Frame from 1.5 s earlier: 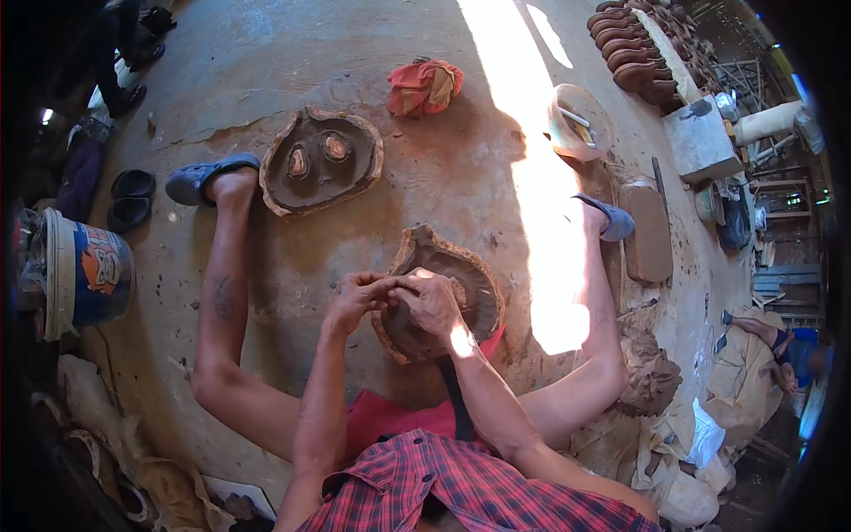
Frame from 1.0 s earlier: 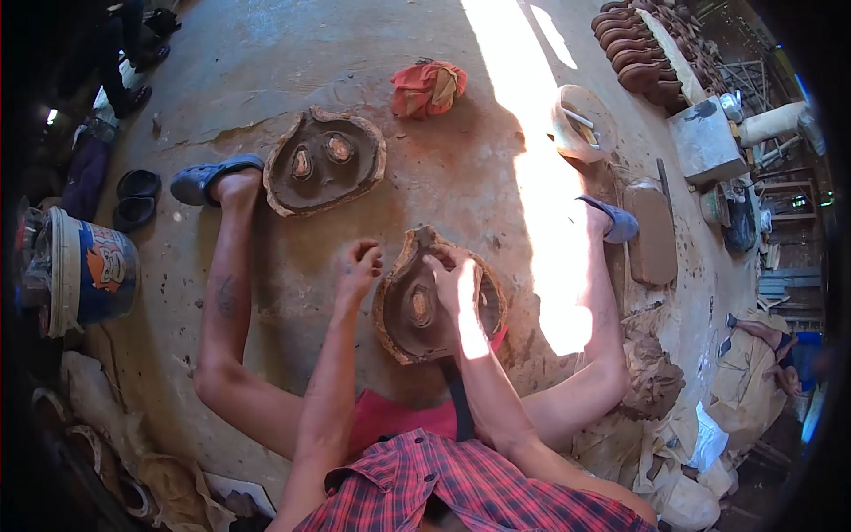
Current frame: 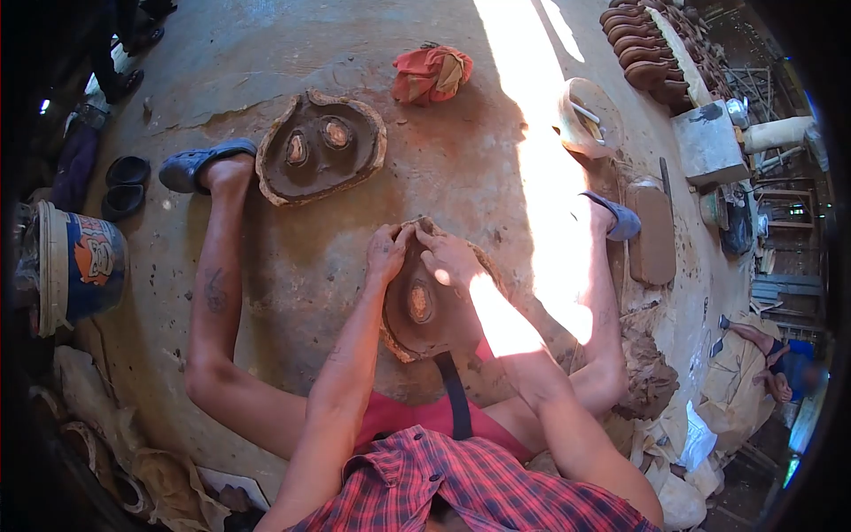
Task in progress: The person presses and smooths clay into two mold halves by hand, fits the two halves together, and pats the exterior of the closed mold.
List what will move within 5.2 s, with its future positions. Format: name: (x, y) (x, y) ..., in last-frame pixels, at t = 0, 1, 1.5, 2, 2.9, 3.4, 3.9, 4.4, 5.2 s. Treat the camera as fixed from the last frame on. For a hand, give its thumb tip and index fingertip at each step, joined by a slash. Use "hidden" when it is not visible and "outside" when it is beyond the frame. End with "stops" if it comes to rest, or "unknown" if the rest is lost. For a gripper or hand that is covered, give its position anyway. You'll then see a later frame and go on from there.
hand-rolled clay coil: hidden hidden hidden hidden hidden hidden hidden (657, 390) (479, 368)
left hand: (411, 227)/(405, 229) (410, 222)/(406, 233) (407, 223)/(405, 238) (388, 223)/(390, 217) (414, 311)/(402, 269) (373, 319)/(369, 295) (376, 328)/(369, 314) (375, 328)/(369, 317) (436, 343)/(495, 298)
right hand: (428, 250)/(420, 229) (437, 230)/(434, 216) (430, 213)/(425, 202) (486, 230)/(483, 227) (461, 319)/(469, 298) (675, 379)/(674, 376) (649, 389)/(665, 399) (656, 384)/(657, 387) (470, 410)/(496, 322)

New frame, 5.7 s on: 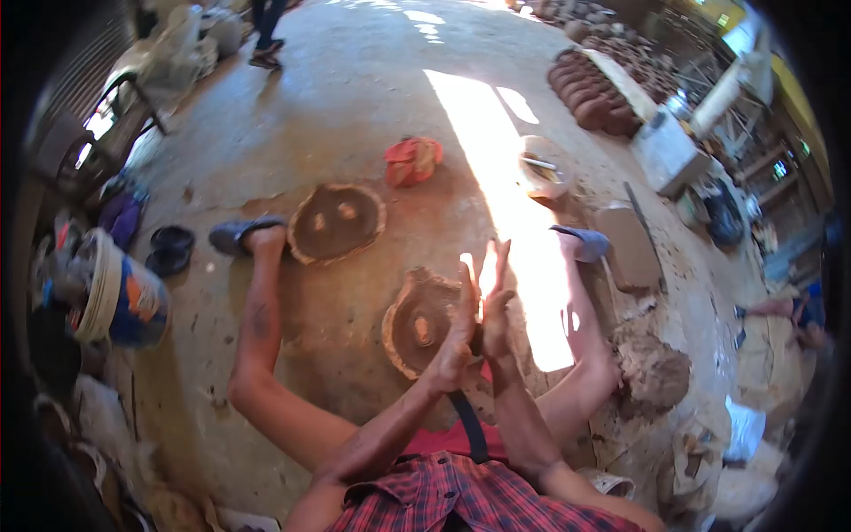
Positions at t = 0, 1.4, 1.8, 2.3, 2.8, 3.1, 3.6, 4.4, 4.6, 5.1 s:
hand-rolled clay coil: (480, 303) (450, 311) (503, 310) (454, 293) (450, 296) (451, 299) (464, 305) (469, 308) (468, 313) (466, 316)
left hand: (453, 343)/(453, 261) (437, 299)/(462, 279) (381, 308)/(369, 293) (387, 315)/(385, 310) (387, 315)/(385, 310) (387, 315)/(386, 310) (388, 320)/(389, 317) stops
right hand: (486, 308)/(497, 254) (447, 358)/(465, 286) (500, 299)/(499, 286) (451, 296)/(447, 288) (453, 301)/(447, 294) (461, 304)/(451, 296) (471, 312)/(474, 306) (477, 322)/(483, 316) (474, 329)/(480, 325) (463, 347)/(469, 332)

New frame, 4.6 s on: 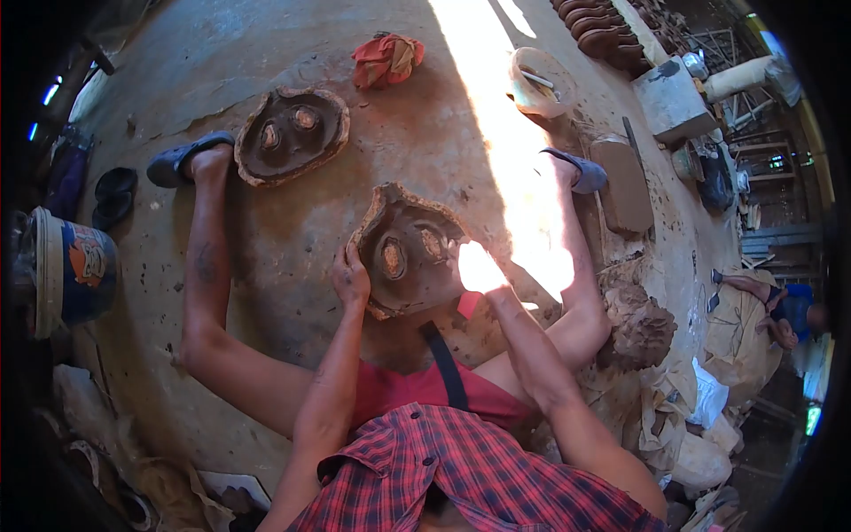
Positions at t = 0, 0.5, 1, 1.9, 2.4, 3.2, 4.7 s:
hand-rolled clay coil: (445, 239) (443, 242) (441, 262) (427, 265) (421, 257) (416, 239) (435, 248)
left hand: (350, 243)/(352, 244) (351, 245)/(353, 247) (428, 286)/(419, 267) (419, 279)/(417, 263) (412, 260)/(416, 247) (402, 246)/(414, 235) (350, 264)/(337, 248)
right hand: (452, 259)/(459, 254) (438, 278)/(446, 260) (433, 278)/(438, 284) (434, 273)/(459, 226) (428, 270)/(452, 232) (418, 257)/(449, 230) (403, 232)/(437, 223)

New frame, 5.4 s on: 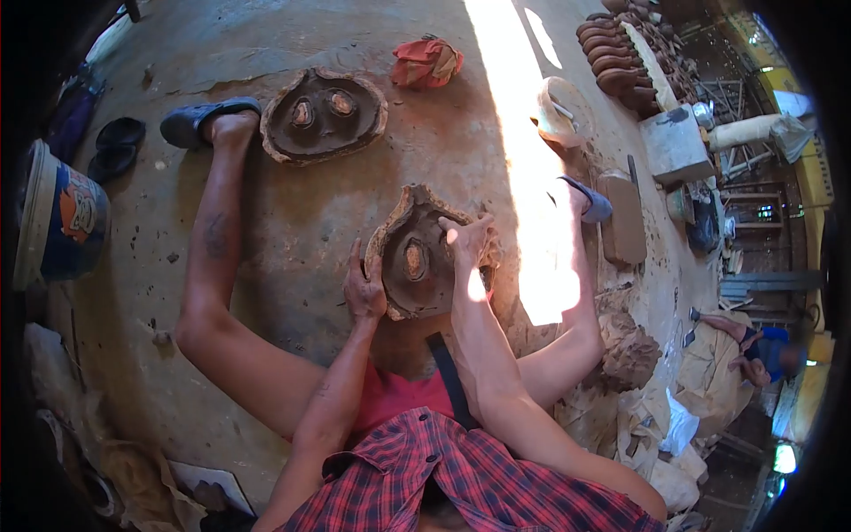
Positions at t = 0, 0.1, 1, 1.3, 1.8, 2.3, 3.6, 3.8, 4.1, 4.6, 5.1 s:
clay-lined mold half with two oval bumps: (431, 255) (430, 255) (422, 262) (425, 268) (429, 271) (429, 271) (425, 273) (426, 274) (426, 272) (430, 266) (430, 263)
left hand: (375, 258)/(357, 240) (374, 257)/(359, 240) (383, 212)/(386, 212) (380, 224)/(383, 222) (375, 231)/(376, 227) (374, 230)/(375, 224) (374, 233)/(375, 229) (374, 234)/(375, 229) (373, 233)/(375, 228) (370, 244)/(372, 237) (368, 241)/(369, 234)
right hand: (448, 219)/(475, 221) (452, 218)/(473, 221) (474, 263)/(466, 254) (476, 277)/(478, 272) (461, 314)/(459, 308) (505, 271)/(500, 270) (436, 299)/(435, 263) (440, 315)/(433, 278) (466, 323)/(456, 303) (444, 295)/(468, 278) (454, 298)/(487, 271)

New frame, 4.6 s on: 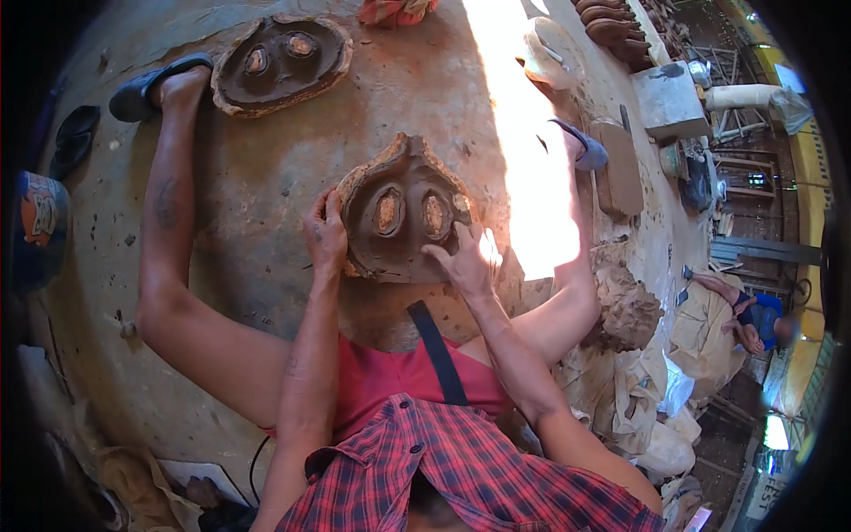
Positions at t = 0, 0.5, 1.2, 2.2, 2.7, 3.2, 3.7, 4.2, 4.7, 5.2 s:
hand-rolled clay coil: hidden hidden hidden hidden hidden hidden (646, 300) (484, 252) (474, 258) (516, 263)
left hand: (335, 194)/(338, 187) (333, 192)/(335, 184) (333, 193)/(332, 184) (333, 195)/(333, 187) (324, 220)/(318, 214) (317, 224)/(312, 217) (329, 236)/(329, 224) (478, 230)/(459, 189) (456, 264)/(467, 204) (462, 266)/(475, 187)
right hand: (425, 249)/(452, 228) (436, 251)/(474, 219) (461, 227)/(480, 211) (478, 251)/(480, 264) (660, 306)/(662, 307) (639, 295)/(655, 298) (640, 292)/(646, 299) (572, 266)/(563, 252) (440, 268)/(463, 216) (491, 367)/(518, 222)

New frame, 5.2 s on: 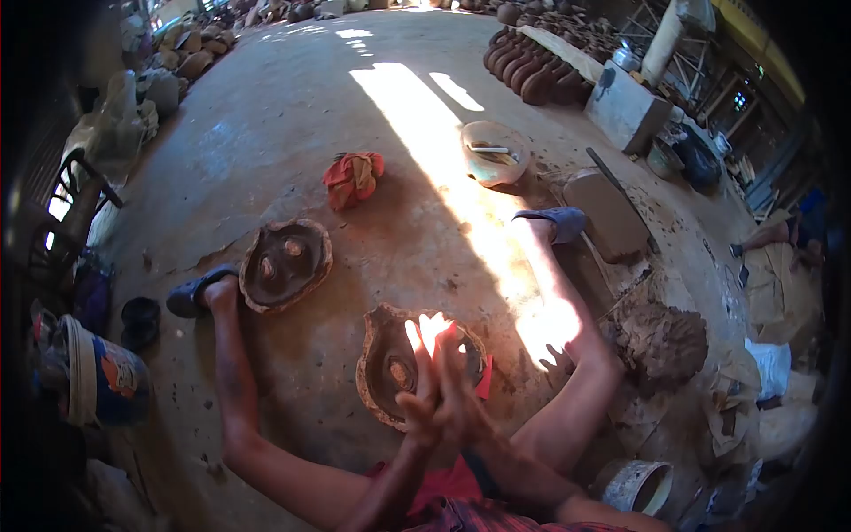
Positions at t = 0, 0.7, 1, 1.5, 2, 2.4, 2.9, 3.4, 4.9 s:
hand-rolled clay coil: (439, 379) (417, 400) (421, 412) (465, 368) (469, 359) (466, 353) (464, 348) (462, 342) hidden
left hand: (382, 394)/(416, 330) (356, 412)/(409, 354) (372, 386)/(409, 360) (459, 361)/(456, 346) (468, 355)/(467, 341) (464, 349)/(464, 335) (459, 344)/(454, 333) (457, 338)/(450, 329) (362, 337)/(358, 333)
right hand: (419, 456)/(427, 351) (396, 429)/(419, 368) (427, 399)/(455, 355) (463, 386)/(472, 378) (465, 374)/(487, 353) (463, 370)/(483, 355) (466, 356)/(481, 351) (460, 350)/(476, 342) (452, 334)/(473, 327)

